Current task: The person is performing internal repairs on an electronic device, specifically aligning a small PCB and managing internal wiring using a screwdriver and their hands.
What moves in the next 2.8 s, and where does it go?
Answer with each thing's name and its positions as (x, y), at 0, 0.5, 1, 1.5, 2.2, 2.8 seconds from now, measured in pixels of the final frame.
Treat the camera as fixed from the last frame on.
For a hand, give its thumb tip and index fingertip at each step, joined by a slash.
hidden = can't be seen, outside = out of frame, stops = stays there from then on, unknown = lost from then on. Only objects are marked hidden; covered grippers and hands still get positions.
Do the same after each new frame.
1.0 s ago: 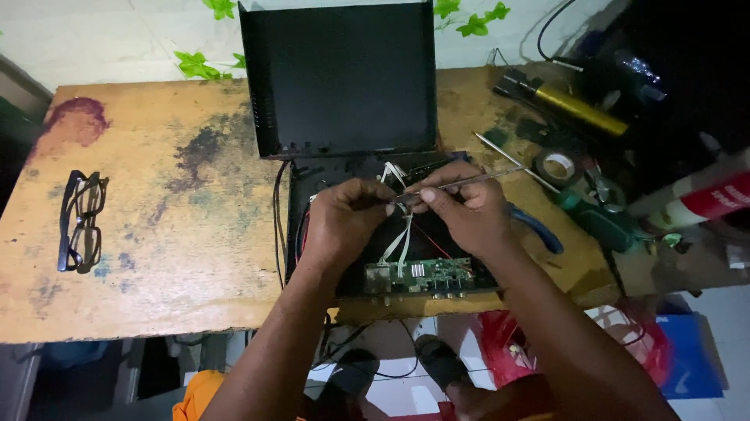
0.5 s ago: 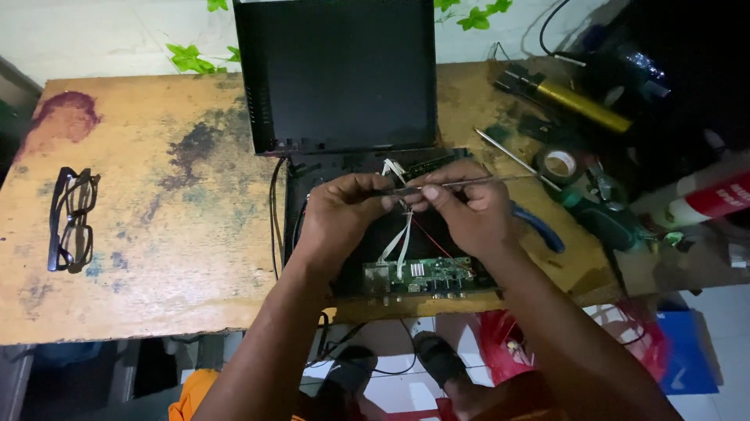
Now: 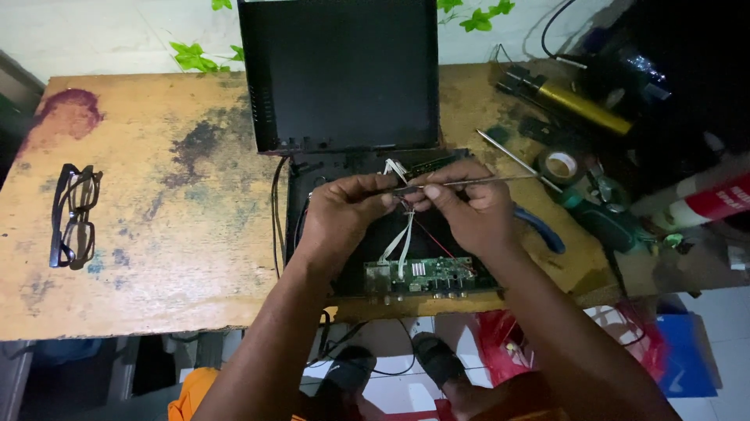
right hand: (429, 185)/(431, 182) (427, 186)/(429, 183) (418, 191)/(418, 186) (419, 191)/(414, 187) (418, 192)/(413, 192) (422, 188)/(419, 188)

